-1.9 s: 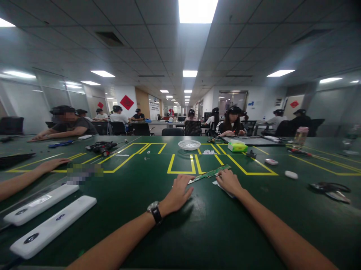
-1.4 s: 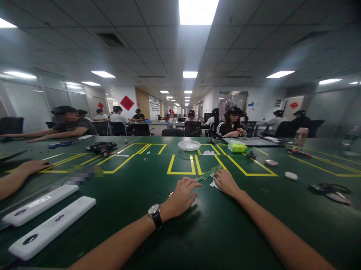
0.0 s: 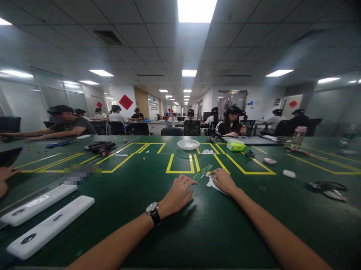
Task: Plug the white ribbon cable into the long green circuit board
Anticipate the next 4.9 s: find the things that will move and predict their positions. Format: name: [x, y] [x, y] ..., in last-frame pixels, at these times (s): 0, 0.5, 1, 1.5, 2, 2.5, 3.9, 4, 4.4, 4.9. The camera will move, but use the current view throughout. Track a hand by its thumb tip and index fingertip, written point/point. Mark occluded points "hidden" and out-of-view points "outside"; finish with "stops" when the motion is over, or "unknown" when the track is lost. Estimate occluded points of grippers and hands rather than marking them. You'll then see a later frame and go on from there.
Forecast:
long green circuit board: [195, 178] [192, 182] [183, 208] [174, 205] [176, 202] stops
white ribbon cable: [213, 186] [211, 190] [204, 199] [202, 199] [206, 204] [205, 208] [203, 210] [203, 212] [201, 214] [202, 210]
left hand: [193, 190]/[199, 185] [191, 194]/[194, 188] [191, 191]/[190, 182] [183, 185]/[184, 173] [187, 184]/[189, 175] [185, 175]/[187, 179] [185, 173]/[186, 181] [185, 173]/[186, 181] [186, 174]/[187, 182] [188, 175]/[189, 181]
right hand: [213, 177]/[211, 176] [209, 180]/[205, 179] [200, 188]/[195, 187] [198, 189]/[195, 184] [200, 191]/[197, 187] [197, 191]/[197, 188] [190, 189]/[193, 194] [190, 190]/[194, 195] [190, 188]/[194, 193] [191, 185]/[192, 190]

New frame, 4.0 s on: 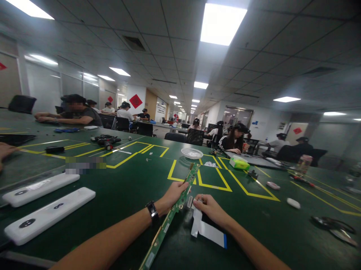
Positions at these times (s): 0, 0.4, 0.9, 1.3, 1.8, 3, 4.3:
long green circuit board: [174, 210] [176, 211] [176, 211] [176, 210] [175, 212] [174, 218] [176, 218]
left hand: [190, 182]/[189, 191] [191, 183]/[191, 192] [193, 185]/[193, 192] [193, 185]/[192, 192] [193, 185]/[192, 192] [193, 186]/[193, 191] [195, 190]/[196, 195]

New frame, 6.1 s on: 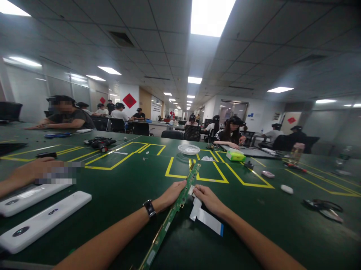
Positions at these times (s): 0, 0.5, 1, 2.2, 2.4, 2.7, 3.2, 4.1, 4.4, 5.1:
long green circuit board: [175, 208] [185, 202] [190, 196] [191, 196] [191, 198] [191, 197] [190, 199] [185, 210] [180, 212] [175, 204]
white ribbon cable: [203, 216] [211, 205] [214, 200] [213, 198] [213, 198] [213, 198] [212, 199] [208, 206] [203, 210] [206, 211]
left hand: [188, 180]/[193, 189] [184, 178]/[187, 178] [187, 182]/[189, 180] [189, 187]/[191, 181] [188, 187]/[191, 181] [188, 188]/[191, 182] [188, 188]/[192, 183] [192, 197]/[192, 198] [191, 200]/[191, 188] [184, 195]/[187, 178]
right hand: [194, 189]/[194, 197] [203, 183]/[204, 190] [209, 185]/[211, 186] [209, 185]/[211, 187] [208, 185]/[210, 186] [209, 185]/[211, 186] [208, 186]/[209, 187] [200, 191]/[201, 190] [194, 196]/[194, 194] [196, 195]/[197, 192]

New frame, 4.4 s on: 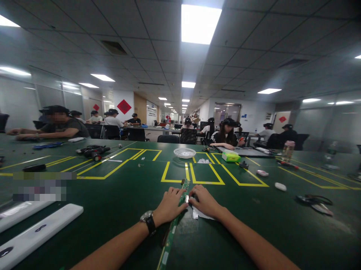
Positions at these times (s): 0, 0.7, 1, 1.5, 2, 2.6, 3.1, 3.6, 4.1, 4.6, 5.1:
long green circuit board: [177, 218] [171, 210] [171, 208] [170, 209] [169, 215] [170, 218] [174, 220] [179, 212] [185, 205] stops
white ribbon cable: [200, 214] [203, 215] [200, 220] [197, 220] [197, 220] [197, 221] [202, 220] [204, 214] [208, 205] [206, 203] [206, 201]
left hand: [187, 204]/[187, 192] [180, 199]/[183, 182] [182, 194]/[185, 184] [182, 184]/[184, 188] [184, 185]/[186, 189] [185, 188]/[188, 187] [187, 191]/[190, 192] [183, 186]/[188, 190] [181, 187]/[183, 185] [182, 187]/[184, 184] [184, 191]/[186, 187]
right hand: [191, 200]/[190, 198] [192, 199]/[193, 196] [189, 196]/[193, 195] [188, 193]/[190, 197] [188, 191]/[189, 200] [188, 193]/[189, 201] [188, 194]/[191, 203] [191, 190]/[193, 198] [203, 191]/[206, 191] [201, 189]/[203, 190] [201, 189]/[203, 189]

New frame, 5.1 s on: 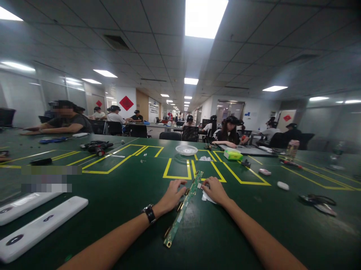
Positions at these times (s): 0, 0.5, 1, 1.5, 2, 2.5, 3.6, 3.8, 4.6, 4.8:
long green circuit board: [187, 202] [188, 201] [186, 204] [175, 218] [171, 208] [173, 208] [171, 208] stops
white ribbon cable: [207, 198] [208, 198] [206, 200] [203, 205] [203, 206] [203, 211] [200, 213] [198, 214] stops
left hand: [185, 188]/[187, 184] [186, 191]/[188, 185] [190, 202]/[191, 198] [191, 204]/[191, 190] [181, 197]/[188, 181] [184, 194]/[188, 181] [185, 183]/[186, 188] stops
right hand: [203, 186]/[204, 186] [203, 186]/[204, 187] [201, 187]/[202, 188] [196, 191]/[196, 190] [196, 192]/[196, 189] [192, 190]/[193, 189] [190, 189]/[191, 196] stops

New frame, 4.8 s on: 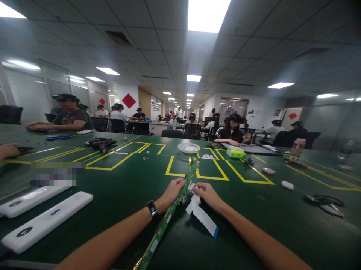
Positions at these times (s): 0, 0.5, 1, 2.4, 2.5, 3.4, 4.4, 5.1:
long green circuit board: [173, 207] [173, 207] [175, 209] [179, 207] [178, 206] [181, 205] [184, 198] [181, 205]
white ribbon cable: [200, 212] [199, 213] [203, 211] [203, 211] [204, 212] [206, 208] [210, 201] [209, 204]
right hand: [193, 188]/[195, 194] [193, 188]/[195, 194] [192, 188]/[195, 194] [192, 188]/[196, 195] [192, 188]/[196, 195] [196, 186]/[198, 193] [201, 186]/[203, 187] [200, 189]/[201, 188]

